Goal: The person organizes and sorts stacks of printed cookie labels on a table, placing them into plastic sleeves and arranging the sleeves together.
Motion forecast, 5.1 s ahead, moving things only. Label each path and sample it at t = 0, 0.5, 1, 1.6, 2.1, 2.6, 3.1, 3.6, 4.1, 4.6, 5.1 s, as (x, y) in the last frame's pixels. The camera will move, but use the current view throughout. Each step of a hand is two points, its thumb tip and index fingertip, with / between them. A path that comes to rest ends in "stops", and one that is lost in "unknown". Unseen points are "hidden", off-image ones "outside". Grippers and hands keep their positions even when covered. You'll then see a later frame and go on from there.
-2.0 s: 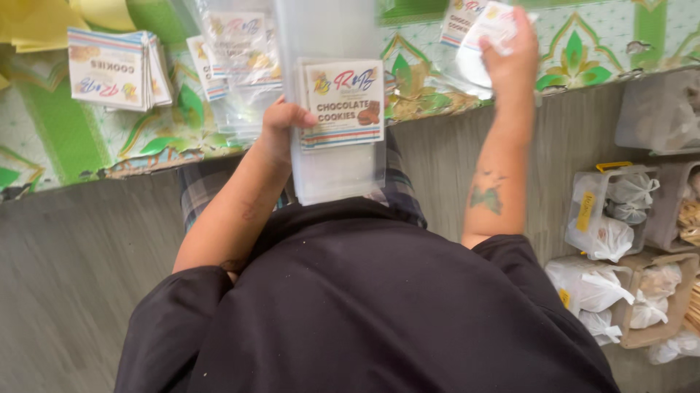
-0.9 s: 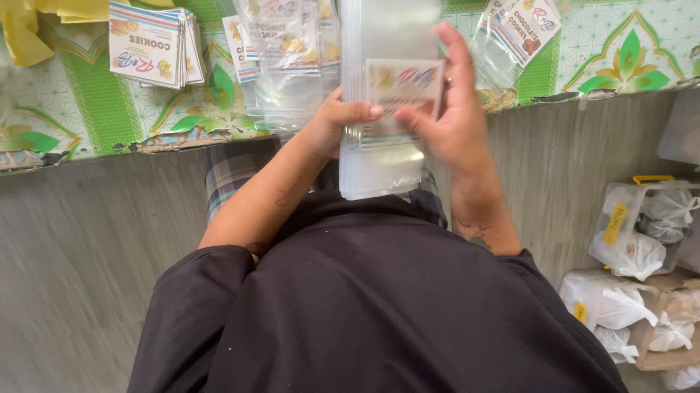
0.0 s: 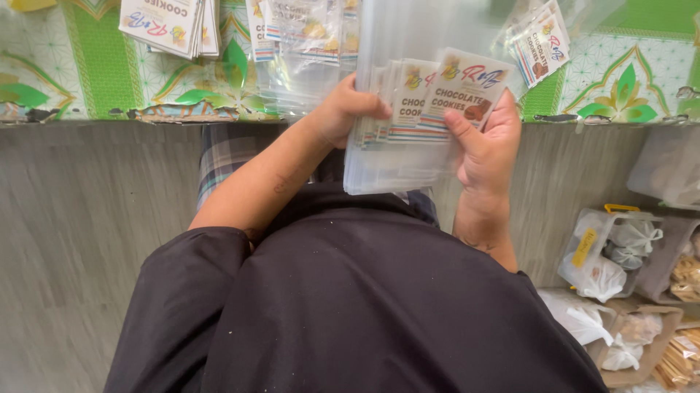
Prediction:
thick stack of clear sleeves with chocolate cookie labels: (410, 82) (421, 76) (379, 85) (415, 76) (426, 73) (424, 65) (438, 55) (435, 49) (458, 25) (394, 57) (416, 57)
small bunch of clear sleeves with chocolate cookie labels: (541, 42) (541, 42) (541, 48) (531, 32) stops
left hand: (385, 111)/(413, 84) (389, 109)/(415, 75) (368, 98)/(421, 82) (383, 98)/(403, 71) (361, 83)/(390, 51) (357, 67)/(377, 47) (354, 59)/(380, 28) (355, 47)/(376, 30) (359, 25)/(373, 7) (375, 106)/(406, 70) (358, 107)/(391, 73)
right hand: (445, 111)/(471, 79) (436, 105)/(469, 65) (547, 60)/(580, 35) (421, 101)/(444, 61) (461, 110)/(480, 66) (476, 103)/(502, 55) (458, 100)/(483, 60) (431, 103)/(446, 66) (466, 91)/(489, 51) (405, 83)/(442, 22) (457, 92)/(481, 47)

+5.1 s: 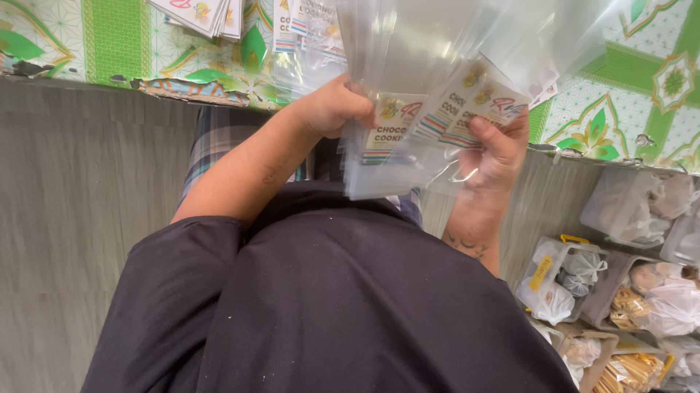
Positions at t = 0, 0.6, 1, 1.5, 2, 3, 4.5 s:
thick stack of clear sleeves with chocolate cookie labels: (437, 82) (398, 87) (355, 78) (412, 98) (496, 83) (494, 68) (546, 83)
small bunch of clear sleeves with chocolate cookie labels: (545, 76) (545, 76) (546, 77) (536, 91) (521, 102) (527, 86) hidden
left hand: (377, 118)/(411, 93) (386, 153)/(413, 101) (340, 146)/(388, 117) (399, 155)/(429, 124) (500, 113)/(504, 102) (497, 94)/(495, 99) (511, 86)/(557, 57)
right hand: (470, 119)/(495, 83) (378, 145)/(436, 77) (461, 104)/(514, 54) (494, 149)/(490, 117) (531, 108)/(551, 104) (519, 80)/(534, 78) (525, 102)/(546, 79)

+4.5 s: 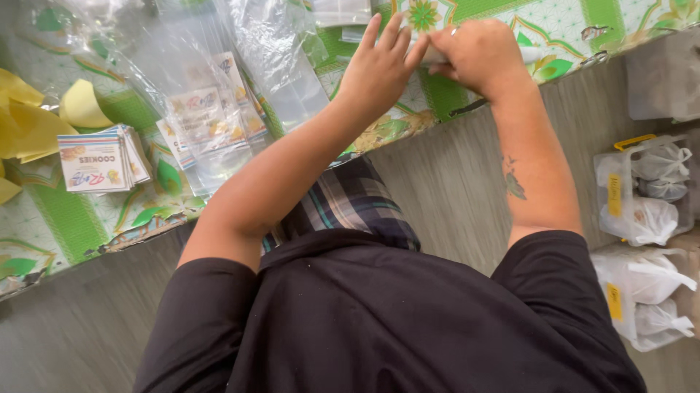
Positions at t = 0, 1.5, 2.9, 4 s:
thick stack of clear sleeves with chocolate cookie labels: (437, 48) (434, 68) (435, 68) (343, 111)
left hand: (402, 75)/(421, 28) (358, 86)/(342, 34) (363, 71)/(384, 30) (246, 32)/outside
right hand: (437, 71)/(441, 38) (465, 89)/(519, 49) (491, 94)/(503, 72) (351, 172)/(354, 130)

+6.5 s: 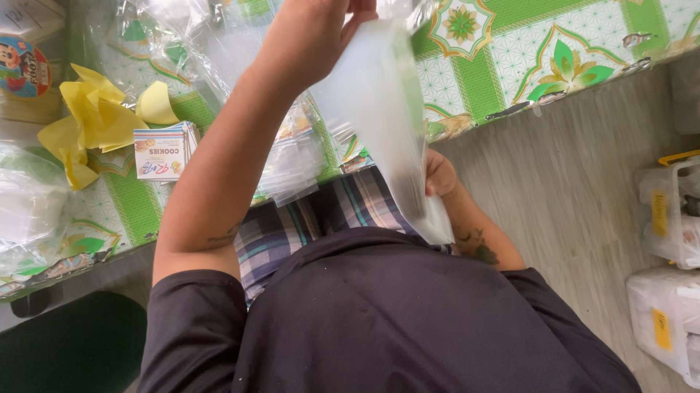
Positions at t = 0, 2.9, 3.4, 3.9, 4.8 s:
thick stack of clear sleeves with chocolate cookie labels: (392, 126) (453, 133) (432, 153) (422, 116) (406, 127)
right hand: (429, 190)/(407, 171) (444, 200)/(421, 173) (441, 213)/(411, 191) (456, 183)/(426, 162) (429, 174)/(418, 136)

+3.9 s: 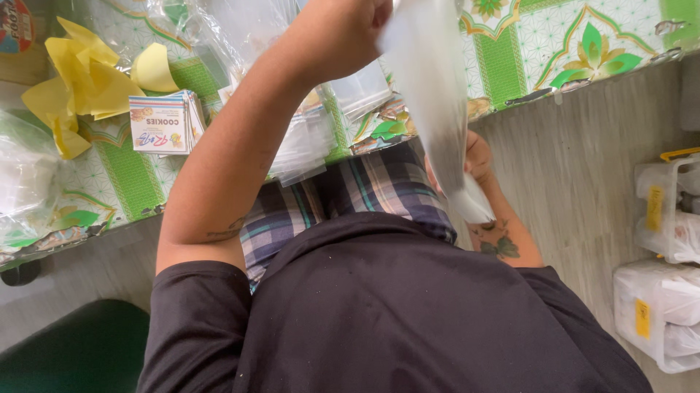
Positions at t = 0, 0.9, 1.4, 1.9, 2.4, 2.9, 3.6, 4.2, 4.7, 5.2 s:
thick stack of clear sleeves with chocolate cookie labels: (435, 98) (413, 110) (404, 111) (530, 56) (544, 29) (528, 40) (388, 82) (399, 114) (393, 87) (392, 58)
crinkled clear plastic outer bag: hidden hidden hidden hidden (311, 55) (311, 55) (311, 55) (322, 64) (329, 70) (368, 57)
left hand: (377, 38)/(379, 29) (360, 27)/(366, 19) (390, 39)/(401, 24) (369, 41)/(372, 29) (349, 82)/(340, 86) (413, 153)/(401, 73) (424, 97)/(368, 15) (350, 49)/(352, 31) (338, 48)/(352, 29) (406, 118)/(417, 107)
right hand: (463, 172)/(433, 148) (438, 161)/(427, 120) (424, 161)/(423, 114) (512, 116)/(566, 68) (555, 69)/(589, 1) (514, 106)/(548, 46) (383, 163)/(413, 75) (437, 181)/(429, 105) (441, 145)/(427, 74) (404, 125)/(462, 46)

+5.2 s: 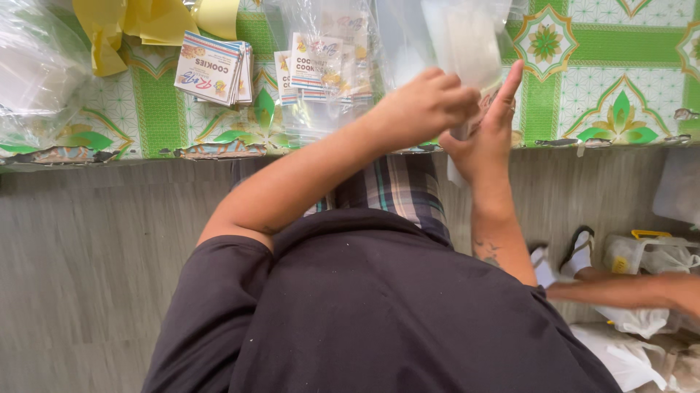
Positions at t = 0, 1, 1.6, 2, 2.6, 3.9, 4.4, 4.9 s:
thick stack of clear sleeves with chocolate cookie labels: (468, 60) (441, 60) (435, 23) (432, 44) (621, 50) (579, 57) stops
stack of clear sleeves with coconut cookie labels: (323, 63) (323, 63) (323, 63) (323, 63) (323, 63) (306, 66) stops
crinkled clear plastic outer bag: (459, 49) (441, 44) (438, 46) (429, 61) (610, 63) (570, 71) stops
left hand: (453, 123)/(466, 115) (428, 49)/(412, 28) (419, 98)/(413, 44) (397, 118)/(410, 83) (308, 103)/(326, 91) (329, 103)/(290, 75) (300, 94)/(287, 74) (298, 91)/(293, 74)
right hand: (442, 131)/(525, 70) (434, 193)/(478, 135) (473, 120)/(517, 64) (449, 71)/(441, 50) (597, 74)/(642, 46) (334, 87)/(351, 58) (333, 70)/(362, 61) (340, 52)/(356, 52)

